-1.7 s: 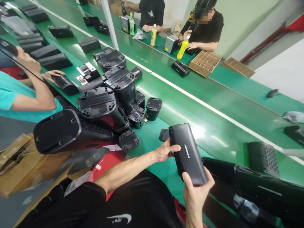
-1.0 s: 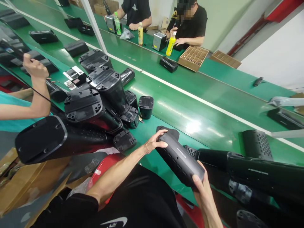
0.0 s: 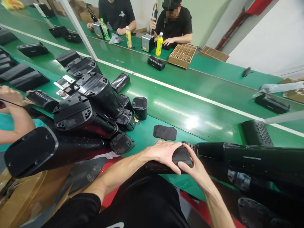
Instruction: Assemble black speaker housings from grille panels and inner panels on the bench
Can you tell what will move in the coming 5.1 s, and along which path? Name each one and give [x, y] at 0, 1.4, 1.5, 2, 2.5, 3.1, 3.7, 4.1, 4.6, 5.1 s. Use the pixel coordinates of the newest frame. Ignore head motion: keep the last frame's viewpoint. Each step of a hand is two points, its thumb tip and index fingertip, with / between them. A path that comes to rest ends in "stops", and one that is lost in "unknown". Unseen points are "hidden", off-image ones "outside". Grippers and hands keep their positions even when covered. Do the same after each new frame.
black speaker housing with grille: [173, 160] [168, 157] [173, 148] [197, 104] stops
black perforated grille panel: [191, 148] [191, 148] [191, 148] [191, 148] [194, 153] [160, 157] stops
black fabric inner panel: hidden hidden hidden hidden hidden hidden [166, 130] [183, 131] [182, 133] [169, 143]
left hand: [179, 174]/[185, 146] [154, 141]/[156, 144] [148, 134]/[152, 138] [163, 142]/[161, 145] [177, 147]/[173, 150] [154, 135]/[156, 136] [162, 129]/[161, 130] [158, 129]/[158, 131] [152, 125]/[150, 124] [167, 141]/[164, 142]
right hand: [182, 162]/[185, 144] [182, 174]/[183, 165] [185, 157]/[183, 154] [196, 115]/[193, 120] [199, 162]/[198, 166] [162, 135]/[164, 137] [167, 134]/[166, 135] [191, 131]/[191, 134] [190, 128]/[189, 129] [182, 137]/[176, 138]

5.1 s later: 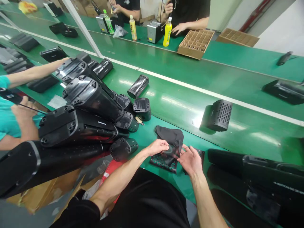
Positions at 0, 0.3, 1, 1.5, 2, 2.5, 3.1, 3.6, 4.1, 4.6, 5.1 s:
black perforated grille panel: [164, 163] [164, 163] [165, 163] [163, 163] [172, 165] [174, 169] [176, 170] [177, 170] stops
black fabric inner panel: [173, 151] [169, 157] [167, 162] [164, 162] [172, 165] [175, 168] [177, 169] stops
left hand: [170, 149]/[167, 149] [168, 150]/[164, 153] [160, 155]/[162, 153] [157, 150]/[156, 150] [160, 158]/[160, 151] [163, 156]/[161, 151] [164, 154]/[161, 151] [164, 154]/[162, 152] [164, 153]/[163, 151] [163, 154]/[163, 151] [164, 156]/[163, 150]
right hand: [189, 145]/[182, 145] [179, 150]/[179, 147] [177, 162]/[176, 165] [177, 161]/[177, 161] [183, 169]/[185, 162] [192, 171]/[191, 164] [195, 172]/[193, 166] [196, 171]/[195, 167] [199, 171]/[196, 165] [199, 171]/[197, 167] [198, 171]/[198, 168]

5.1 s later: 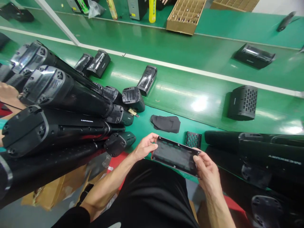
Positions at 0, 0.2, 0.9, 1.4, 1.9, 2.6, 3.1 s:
left hand: [159, 146]/[159, 140] [159, 146]/[159, 141] [159, 148]/[159, 140] [161, 155]/[162, 139] [160, 153]/[161, 139] [160, 146]/[160, 138] [158, 139]/[161, 136]

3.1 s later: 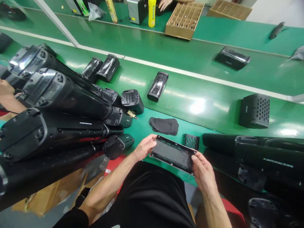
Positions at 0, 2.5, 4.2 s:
black perforated grille panel: [173, 154] [155, 140] [162, 161]
black fabric inner panel: [172, 154] [154, 140] hidden
black speaker shell with logo: hidden [189, 105] [168, 155]
left hand: [157, 142]/[160, 139] [140, 142]/[158, 128] [151, 151]/[165, 134]
right hand: [192, 155]/[192, 154] [184, 107]/[198, 94] [163, 157]/[181, 134]

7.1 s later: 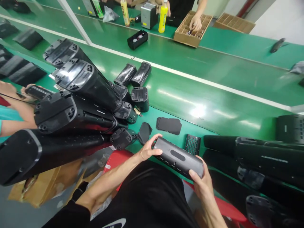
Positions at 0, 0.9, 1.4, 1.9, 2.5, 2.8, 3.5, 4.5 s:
black perforated grille panel: [177, 166] [181, 127] [234, 101] stops
black speaker shell with logo: [179, 157] [178, 131] [229, 102] stops
black perforated grille panel: [192, 144] [192, 144] [192, 144] [182, 154] [168, 149] stops
black fabric inner panel: [144, 132] [144, 132] [144, 132] [144, 132] [130, 134] [134, 150] [173, 145] [177, 148]
left hand: [162, 152]/[162, 136] [156, 127]/[156, 125] unknown
right hand: [191, 169]/[196, 156] [196, 142]/[189, 142] [200, 109]/[199, 112] [192, 153]/[190, 150] [140, 142]/[140, 143] [156, 145]/[154, 147] [171, 156]/[171, 153] [178, 149]/[181, 158]

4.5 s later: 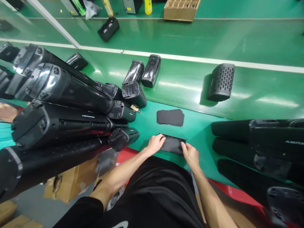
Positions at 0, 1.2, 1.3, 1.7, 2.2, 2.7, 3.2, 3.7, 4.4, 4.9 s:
left hand: [165, 138]/[166, 140] [163, 136]/[160, 134] [162, 136]/[159, 134] [162, 136]/[159, 132] [162, 134]/[158, 131] [160, 132]/[158, 129] [161, 133]/[161, 130] stops
right hand: [182, 143]/[186, 152] [188, 148]/[189, 143] [190, 148]/[190, 142] [193, 147]/[192, 144] [188, 149]/[188, 143] [193, 149]/[191, 142] [192, 145]/[193, 145] [194, 147]/[194, 146] stops

